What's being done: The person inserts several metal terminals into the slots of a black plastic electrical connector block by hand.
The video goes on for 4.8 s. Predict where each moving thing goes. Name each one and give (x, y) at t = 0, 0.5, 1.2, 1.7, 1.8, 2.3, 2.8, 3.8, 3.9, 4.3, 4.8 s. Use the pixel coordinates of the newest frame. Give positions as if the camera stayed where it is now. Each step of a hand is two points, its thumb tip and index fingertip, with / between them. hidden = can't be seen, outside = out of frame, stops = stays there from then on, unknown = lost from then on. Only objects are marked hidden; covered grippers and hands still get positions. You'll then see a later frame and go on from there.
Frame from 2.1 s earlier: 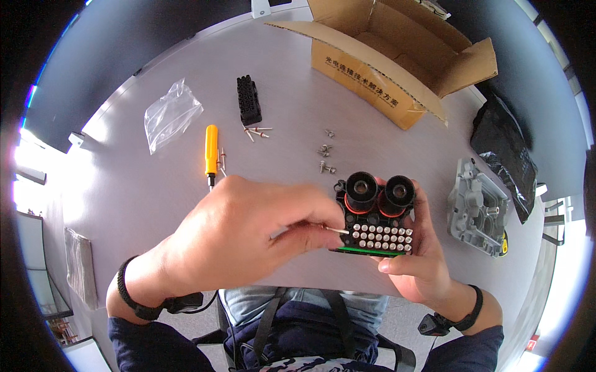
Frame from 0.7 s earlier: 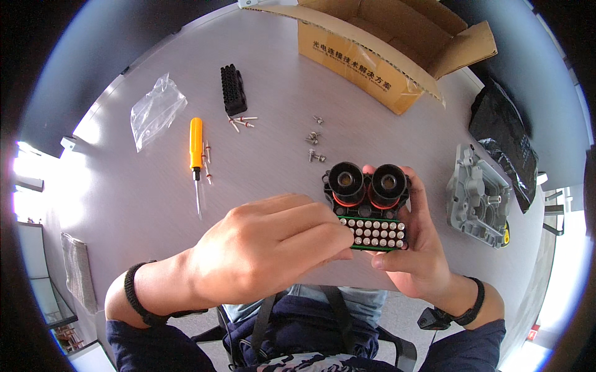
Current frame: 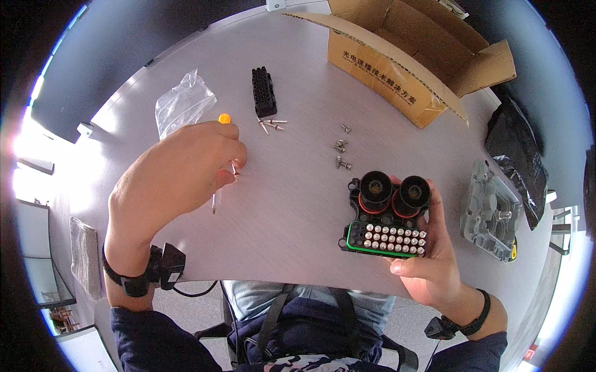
metal pin terminal: (235, 172) (276, 189) (370, 228) (370, 228) (367, 230) stops
metal pin terminal: (238, 152) (238, 152) (238, 152) (238, 152) (238, 152) (236, 154) (266, 173) (364, 234) (366, 232) hidden hidden
left hand: (231, 172)/(231, 161) (322, 231)/(336, 223) (344, 230)/(355, 217) (346, 232)/(366, 219) (337, 226)/(363, 211) (230, 152)/(236, 140) (254, 157)/(261, 145) (352, 245)/(358, 230) (352, 244)/(357, 228) (341, 232)/(352, 216) (348, 249)/(351, 234)

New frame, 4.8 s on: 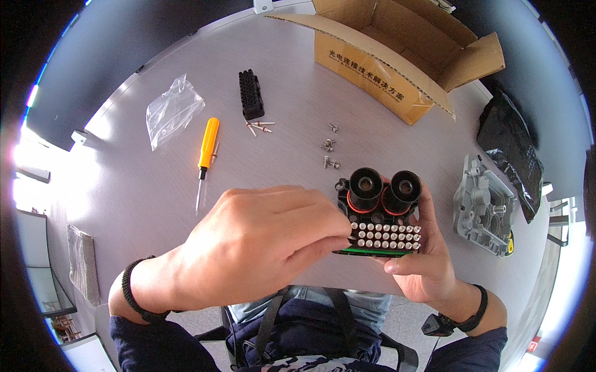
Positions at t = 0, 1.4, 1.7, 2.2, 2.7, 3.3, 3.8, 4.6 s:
metal pin terminal: (215, 153) hidden hidden hidden hidden (348, 244) stops
left hand: (337, 248)/(338, 234) (210, 149)/(202, 144) (219, 169)/(218, 160) (328, 257)/(338, 237) (333, 270)/(349, 250) (240, 135)/(244, 117) (238, 133)/(239, 127) (332, 236)/(341, 220)

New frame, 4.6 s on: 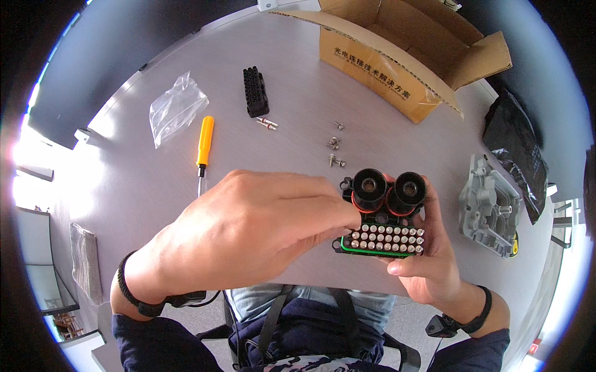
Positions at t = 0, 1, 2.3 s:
metal pin terminal: (266, 126) (266, 126) (344, 234)
left hand: (338, 236)/(347, 220) (265, 140)/(272, 121) (330, 244)/(341, 230)

